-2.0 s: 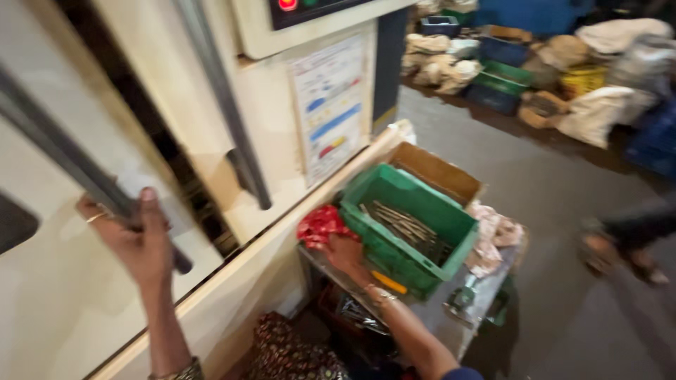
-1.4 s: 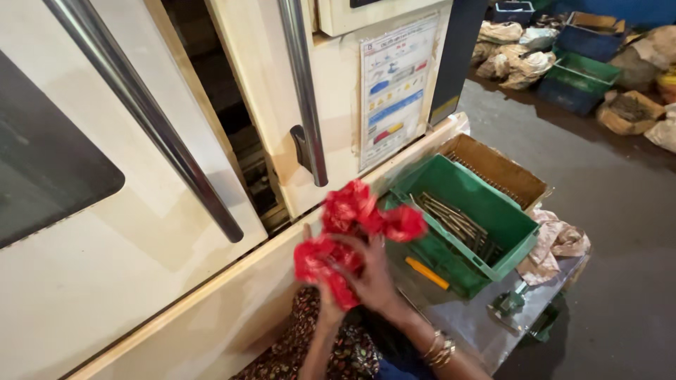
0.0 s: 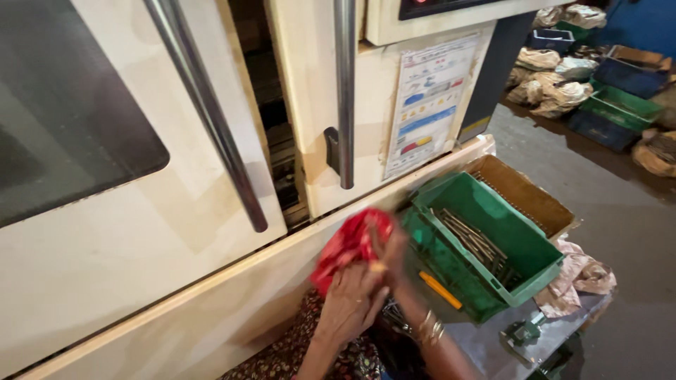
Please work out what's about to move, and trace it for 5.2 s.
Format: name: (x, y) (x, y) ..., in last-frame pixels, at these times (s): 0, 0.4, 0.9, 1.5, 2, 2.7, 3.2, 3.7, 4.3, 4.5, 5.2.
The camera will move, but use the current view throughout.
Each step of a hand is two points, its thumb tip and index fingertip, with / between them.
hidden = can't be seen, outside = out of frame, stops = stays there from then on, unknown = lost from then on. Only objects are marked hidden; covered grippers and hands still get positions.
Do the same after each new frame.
red patterned cloth: (352, 246) (390, 218) (392, 221) (381, 224) (385, 229) stops
cream sliding machine door with window and steel handle: (153, 137) (150, 135) (130, 150) (28, 186) outside outside outside outside outside outside outside
thin steel rod: hidden hidden hidden hidden hidden (100, 105) (100, 105) (90, 106) (118, 103) (120, 103) (127, 103)
left hand: (380, 285)/(369, 255) (262, 138)/(192, 122) (218, 141)/(173, 128) (112, 173)/(58, 174) (56, 192)/outside outside outside outside outside outside outside
right hand: (367, 223)/(370, 217) (365, 236)/(384, 211) (384, 243)/(367, 232) (368, 242)/(376, 221) (306, 246)/(310, 240) (207, 210)/(204, 204) (141, 109)/(138, 117) (125, 97)/(130, 107) (137, 97)/(144, 105) (140, 96)/(146, 105) (145, 97)/(153, 105)

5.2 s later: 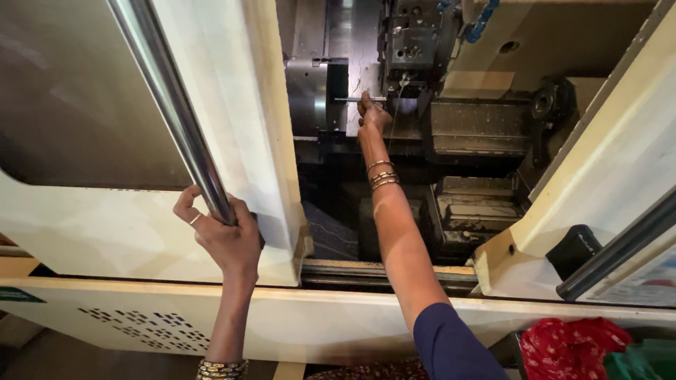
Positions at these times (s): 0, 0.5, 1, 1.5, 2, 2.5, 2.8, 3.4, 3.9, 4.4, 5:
red patterned cloth: (570, 347) (570, 347) (570, 347) (570, 347) (570, 347) (570, 347) (559, 332) (542, 314) (548, 337) outside outside
cream sliding machine door with window and steel handle: (167, 158) (154, 157) (168, 161) (226, 164) (270, 182) (336, 161) (370, 159) (435, 141) (448, 148) stops
thin steel rod: (360, 99) (366, 97) (379, 100) (379, 100) (379, 100) hidden hidden hidden hidden hidden hidden
left hand: (230, 194)/(199, 189) (221, 193)/(191, 188) (214, 195)/(184, 186) (213, 183)/(214, 201) (267, 198)/(257, 209) (392, 195)/(362, 172) (443, 208)/(414, 182) (518, 208)/(487, 177) (498, 253)/(469, 224) outside/(475, 345) (447, 341)/(425, 318)
right hand: (364, 92)/(365, 100) (366, 89)/(367, 99) (375, 207)/(376, 193) outside outside (602, 298)/(626, 281) (511, 343)/(542, 327) (513, 315)/(536, 305) (555, 336)/(567, 330) outside/(440, 370) outside/(441, 365)

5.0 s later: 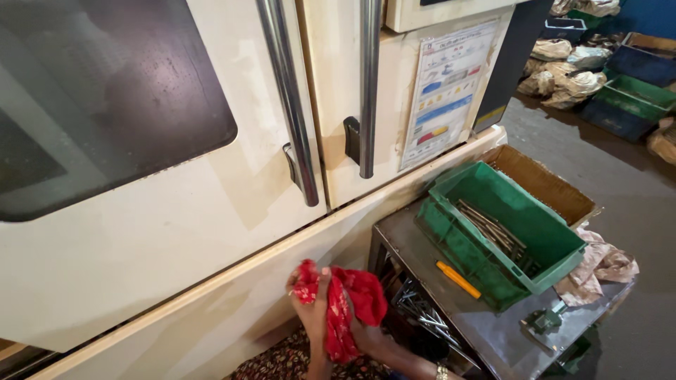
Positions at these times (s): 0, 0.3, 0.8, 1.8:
red patterned cloth: (342, 306) (349, 273) (373, 250) (347, 267)
left hand: (322, 273)/(303, 268) (340, 304)/(326, 268) (418, 351)/(368, 271) (349, 261)/(314, 249)
right hand: (352, 307)/(343, 297) (355, 301)/(349, 281) (387, 259)/(385, 241) (364, 274)/(360, 260)

